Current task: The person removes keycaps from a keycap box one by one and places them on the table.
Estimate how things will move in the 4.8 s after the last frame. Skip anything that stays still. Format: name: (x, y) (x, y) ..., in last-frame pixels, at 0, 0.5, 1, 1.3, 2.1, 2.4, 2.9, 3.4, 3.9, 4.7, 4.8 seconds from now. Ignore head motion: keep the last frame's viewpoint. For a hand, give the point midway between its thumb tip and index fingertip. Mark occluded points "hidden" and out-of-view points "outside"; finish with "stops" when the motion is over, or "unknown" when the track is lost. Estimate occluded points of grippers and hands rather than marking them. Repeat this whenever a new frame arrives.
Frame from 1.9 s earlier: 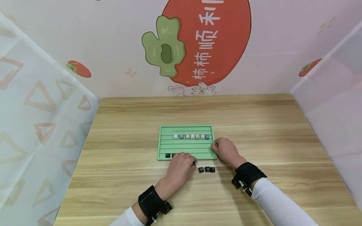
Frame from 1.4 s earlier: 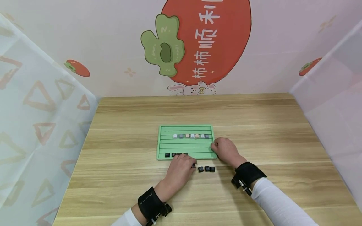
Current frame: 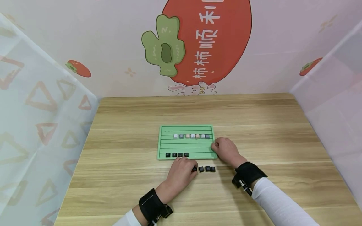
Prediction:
left hand: (195, 171) (195, 168) (194, 164) (193, 161) (188, 155) (186, 155) (186, 155) (186, 155) (186, 154) (185, 157) (185, 158)

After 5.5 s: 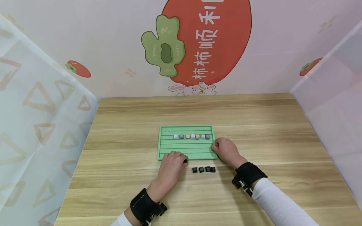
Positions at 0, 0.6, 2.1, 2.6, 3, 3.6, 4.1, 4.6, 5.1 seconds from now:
black keycap: (186, 161) (187, 165) (189, 170) stops
left hand: (185, 163) (187, 168) (188, 174) (188, 173) (189, 170) (187, 164) (186, 162) (183, 159) (180, 157)

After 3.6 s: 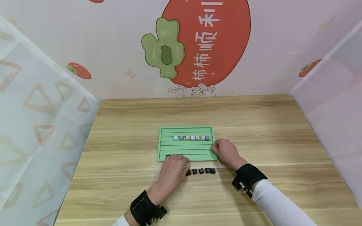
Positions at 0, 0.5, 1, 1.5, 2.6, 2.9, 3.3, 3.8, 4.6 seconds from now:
left hand: (187, 165) (186, 163) (183, 161) (180, 158) (180, 157) (179, 156) (180, 156) (180, 158) (181, 162)

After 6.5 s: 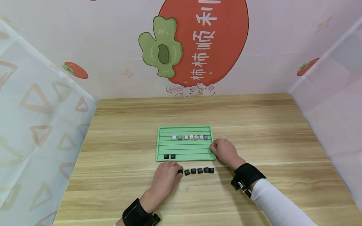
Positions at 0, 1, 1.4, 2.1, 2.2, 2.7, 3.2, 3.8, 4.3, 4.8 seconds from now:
left hand: (180, 173) (181, 173) (180, 171) (178, 162) (178, 160) (177, 157) (175, 156) (173, 157) stops

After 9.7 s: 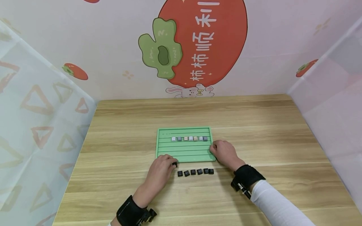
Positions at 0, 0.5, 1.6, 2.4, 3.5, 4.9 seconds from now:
black keycap: (175, 164) (175, 167) (175, 172) stops
left hand: (174, 166) (174, 169) (173, 174) (173, 175) (174, 174) (170, 165)

